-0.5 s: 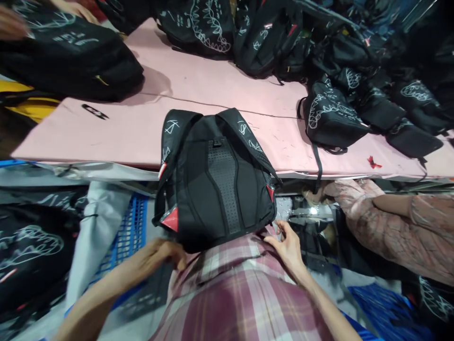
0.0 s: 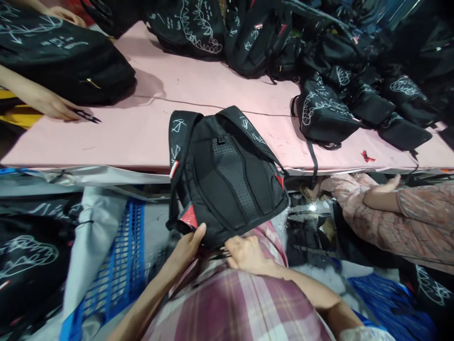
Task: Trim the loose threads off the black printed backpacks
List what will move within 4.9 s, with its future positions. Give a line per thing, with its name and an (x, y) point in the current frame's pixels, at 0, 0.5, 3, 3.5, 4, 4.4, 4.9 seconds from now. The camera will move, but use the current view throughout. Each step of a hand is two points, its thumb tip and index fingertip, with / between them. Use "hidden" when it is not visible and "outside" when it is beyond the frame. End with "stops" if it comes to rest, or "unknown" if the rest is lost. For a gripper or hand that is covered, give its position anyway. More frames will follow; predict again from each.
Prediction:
black backpack with white print: (226, 178) (223, 179) hidden hidden hidden hidden outside
black backpack with white print: (325, 114) (325, 114) (325, 114) (325, 108) (274, 132) (245, 139) (238, 140)
small black thread snips: (223, 252) (260, 204) (282, 164) (321, 112) (244, 154) (251, 169) (252, 170)
right hand: (231, 252)/(230, 247) (268, 200)/(266, 199) (279, 159)/(275, 166) (316, 119)/(316, 113) (248, 152)/(243, 147) (252, 171)/(240, 164) (250, 169)/(243, 168)

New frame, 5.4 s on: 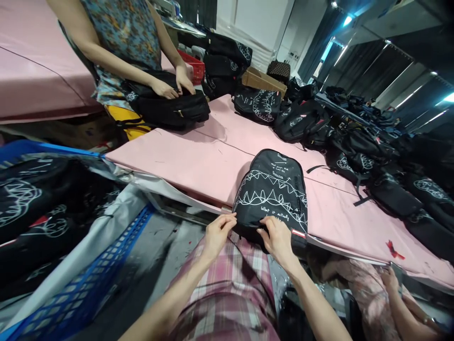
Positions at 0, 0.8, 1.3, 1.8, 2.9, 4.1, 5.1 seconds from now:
black backpack with white print: (272, 196) (279, 200) (301, 203) (311, 203) (309, 198) (306, 195) (307, 201)
small black thread snips: (262, 226) (255, 225) (323, 267) (315, 257) (311, 248) (313, 247) (314, 243)
left hand: (235, 222)/(237, 225) (227, 227)/(223, 232) (306, 232)/(306, 232) (317, 239)/(313, 242) (316, 237)/(311, 240) (318, 231)/(310, 235) (296, 232)/(293, 235)
right hand: (262, 229)/(264, 222) (261, 227)/(259, 223) (322, 269)/(320, 263) (319, 260)/(314, 255) (315, 254)/(309, 250) (315, 253)/(310, 251) (315, 246)/(312, 240)

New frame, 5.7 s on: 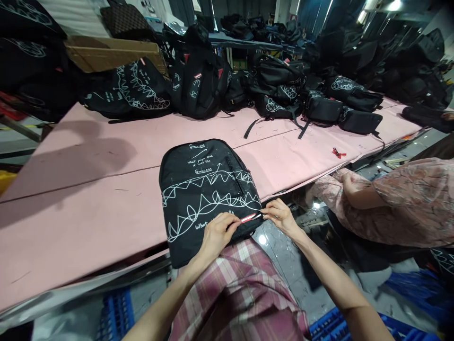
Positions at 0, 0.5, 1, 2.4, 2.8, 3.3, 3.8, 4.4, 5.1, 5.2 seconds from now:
black backpack with white print: (209, 197) (207, 198) (205, 198) (207, 198) (207, 198) (206, 198) (204, 198) (202, 200) stops
small black thread snips: (260, 213) (255, 216) (250, 218) (263, 213) (262, 214) (262, 212) (256, 216) (250, 218) (251, 223) (251, 223)
left hand: (238, 222)/(240, 224) (235, 223)/(239, 225) (234, 224)/(238, 226) (234, 227)/(238, 227) (235, 227)/(238, 227) (235, 227)/(238, 227) (233, 227)/(237, 228) (230, 230)/(235, 231) stops
right hand: (264, 216)/(260, 212) (258, 218)/(254, 214) (252, 221)/(249, 217) (265, 212)/(265, 213) (263, 212)/(263, 213) (262, 212)/(262, 212) (255, 214)/(255, 214) (249, 218)/(252, 218) (249, 223)/(252, 223) (250, 222)/(253, 223)

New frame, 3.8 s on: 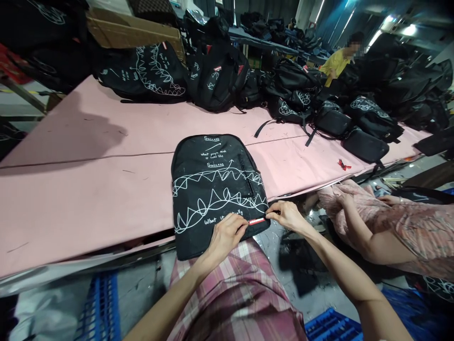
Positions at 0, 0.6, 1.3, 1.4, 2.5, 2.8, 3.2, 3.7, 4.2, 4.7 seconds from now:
small black thread snips: (267, 217) (261, 218) (261, 223) (262, 223) (258, 227) (264, 217) (252, 252) (246, 244) (269, 221) (266, 225)
left hand: (246, 225)/(249, 226) (243, 228)/(246, 229) (242, 230)/(246, 232) (242, 230)/(246, 233) (240, 233)/(244, 235) (240, 231)/(242, 235) (240, 230)/(241, 235) (239, 231)/(241, 236) (256, 255)/(260, 258) (256, 236)/(257, 243)
right hand: (266, 215)/(266, 214) (261, 218)/(263, 218) (261, 222)/(262, 223) (262, 222)/(263, 223) (255, 226)/(258, 225) (261, 221)/(261, 225) (252, 250)/(247, 255) (247, 243)/(245, 247) (271, 225)/(268, 217) (268, 225)/(266, 223)

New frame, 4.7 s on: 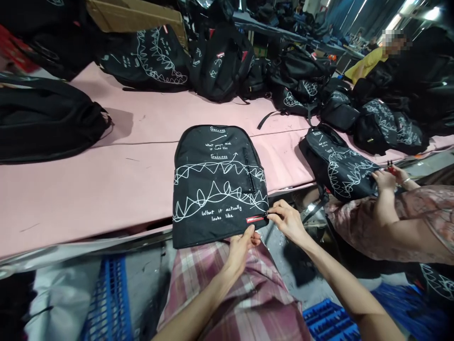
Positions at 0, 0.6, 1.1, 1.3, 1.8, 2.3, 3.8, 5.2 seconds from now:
black backpack with white print: (219, 185) (219, 185) (217, 184) (217, 185) (217, 185) (218, 185) (206, 225) (211, 227)
small black thread snips: (266, 216) (263, 216) (266, 213) (266, 214) (264, 216) (262, 217) (271, 224) (269, 172)
left hand: (256, 227)/(257, 234) (255, 227)/(257, 237) (254, 227)/(256, 238) (255, 227)/(256, 238) (255, 227)/(256, 237) (255, 228)/(256, 240) (237, 241)/(241, 233) (235, 223)/(235, 233)
right hand: (268, 216)/(266, 215) (263, 215)/(261, 213) (264, 213)/(262, 212) (264, 214)/(263, 212) (263, 215)/(262, 214) (261, 216)/(260, 216) (263, 222)/(261, 236) (250, 210)/(243, 203)

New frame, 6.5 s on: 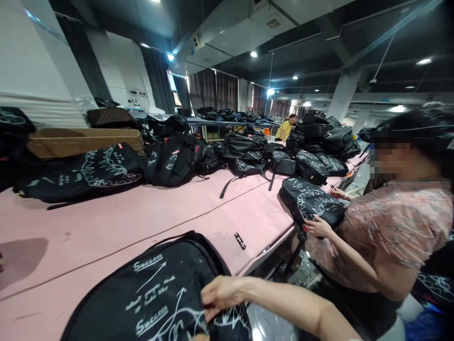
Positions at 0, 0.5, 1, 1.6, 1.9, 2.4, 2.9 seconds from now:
black backpack with white print: (163, 308) outside outside outside outside outside outside
right hand: (193, 304)/(193, 310) outside outside outside (209, 260)/(209, 262) (218, 280)/(214, 283) (208, 264)/(209, 259)

